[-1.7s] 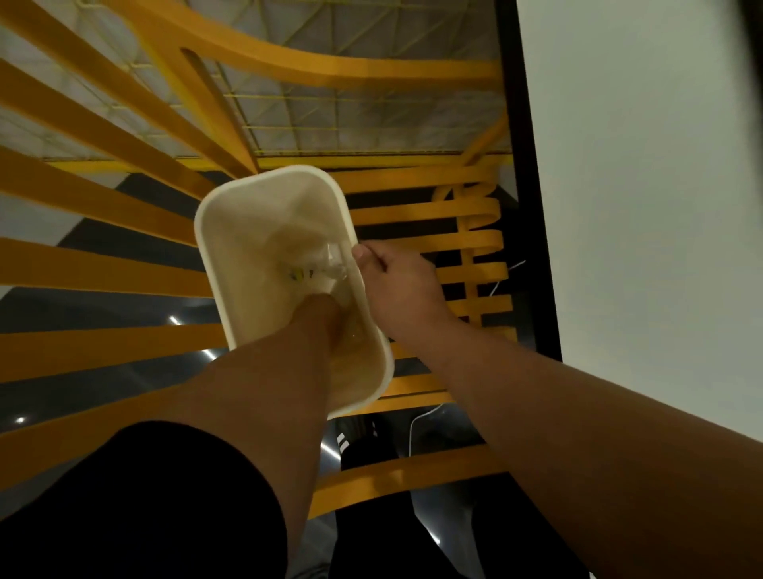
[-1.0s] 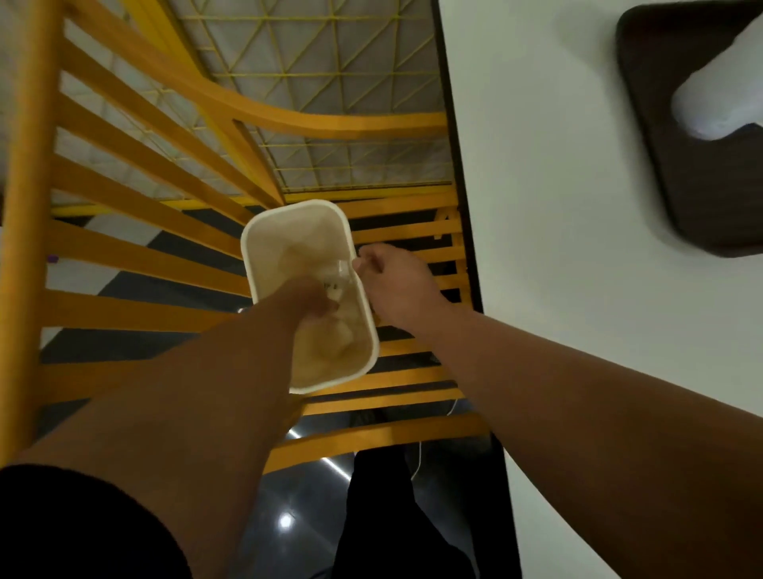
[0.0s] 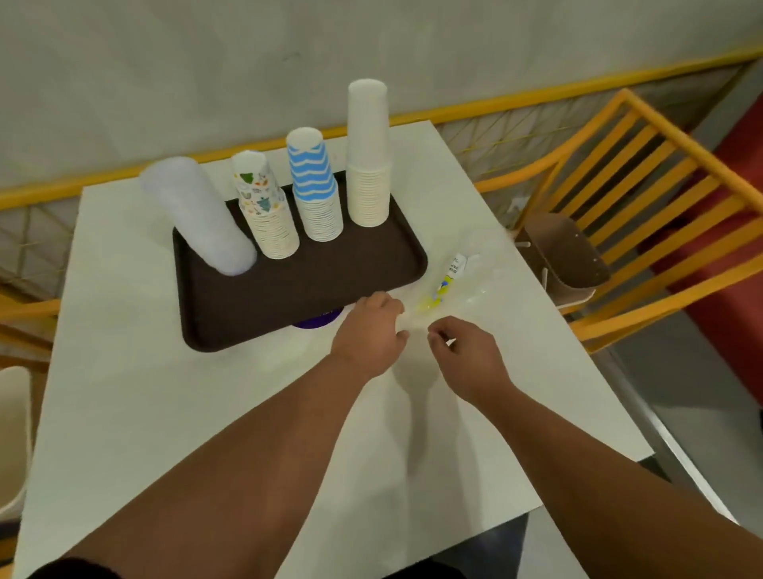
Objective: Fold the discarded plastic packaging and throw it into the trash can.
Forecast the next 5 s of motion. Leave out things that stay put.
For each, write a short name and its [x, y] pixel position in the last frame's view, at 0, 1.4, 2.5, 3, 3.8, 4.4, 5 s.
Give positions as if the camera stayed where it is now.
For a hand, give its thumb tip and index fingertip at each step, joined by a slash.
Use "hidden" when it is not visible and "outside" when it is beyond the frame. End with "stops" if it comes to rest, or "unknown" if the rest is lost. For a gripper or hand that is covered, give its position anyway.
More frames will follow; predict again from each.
clear plastic packaging with yellow and blue label: [445, 285] [352, 329] [357, 283] [355, 409] [362, 416] [364, 421] [358, 407]
left hand: [407, 326]/[402, 302] [301, 291]/[299, 298] [322, 299]/[319, 260] [300, 467]/[314, 456] [313, 426]/[307, 411] [333, 454]/[345, 429] [316, 414]/[319, 395]
right hand: [434, 334]/[428, 335] [366, 298]/[375, 301] [381, 294]/[368, 276] [389, 500]/[368, 456] [402, 408]/[412, 409] [385, 461]/[375, 428] [391, 394]/[399, 395]

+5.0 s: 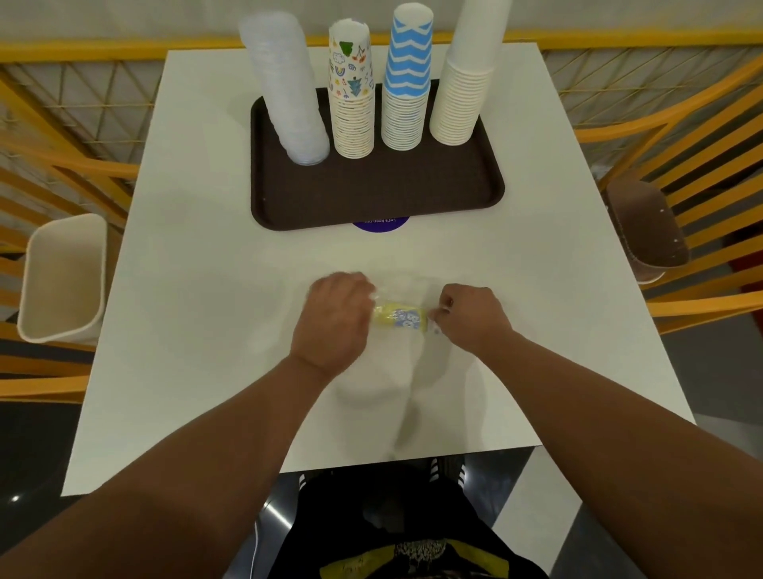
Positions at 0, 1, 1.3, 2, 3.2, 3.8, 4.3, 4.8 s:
clear plastic packaging with yellow and blue label: [402, 316] [398, 316] [398, 312] [396, 308] [403, 297] [390, 299] [394, 305] [433, 302]
left hand: [367, 305]/[372, 291] [364, 331]/[371, 323] [354, 311]/[360, 308] [390, 331]/[399, 297] [375, 295]/[381, 270] [372, 326]/[372, 285] [392, 301]/[387, 281] [432, 299]/[439, 298]
right hand: [439, 309]/[447, 311] [427, 337]/[417, 313] [437, 300]/[447, 301] [407, 328]/[406, 289] [435, 288]/[457, 289] [403, 323]/[407, 282] [404, 332]/[405, 288] [464, 274]/[445, 264]

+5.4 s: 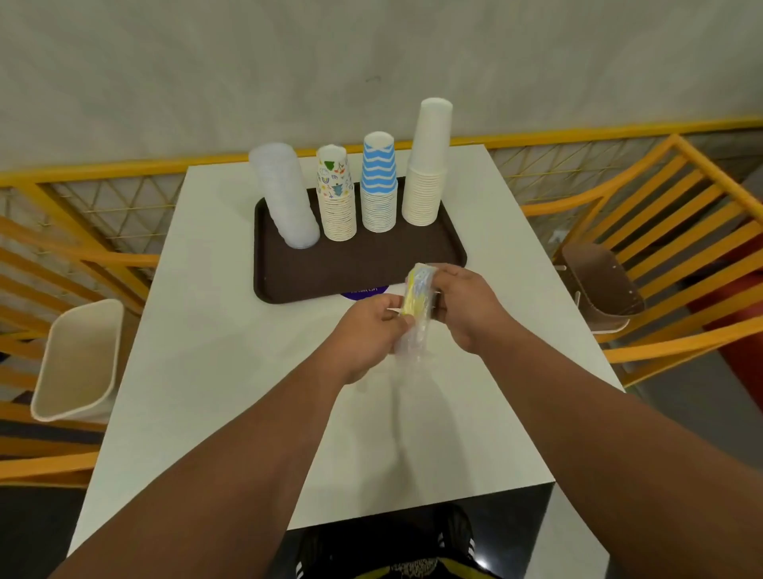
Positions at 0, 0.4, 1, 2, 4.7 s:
clear plastic packaging with yellow and blue label: [416, 308] [411, 305] [398, 314] [369, 280] hidden
thin white twist tie: hidden hidden [379, 287] [329, 243] hidden
left hand: [412, 314]/[412, 304] [412, 308]/[421, 311] [403, 304]/[409, 307] [368, 279]/[376, 284] [131, 389]/[133, 391]
right hand: [430, 277]/[416, 269] [405, 266]/[394, 271] [415, 298]/[390, 290] [360, 256]/[349, 261] [114, 334]/[118, 340]

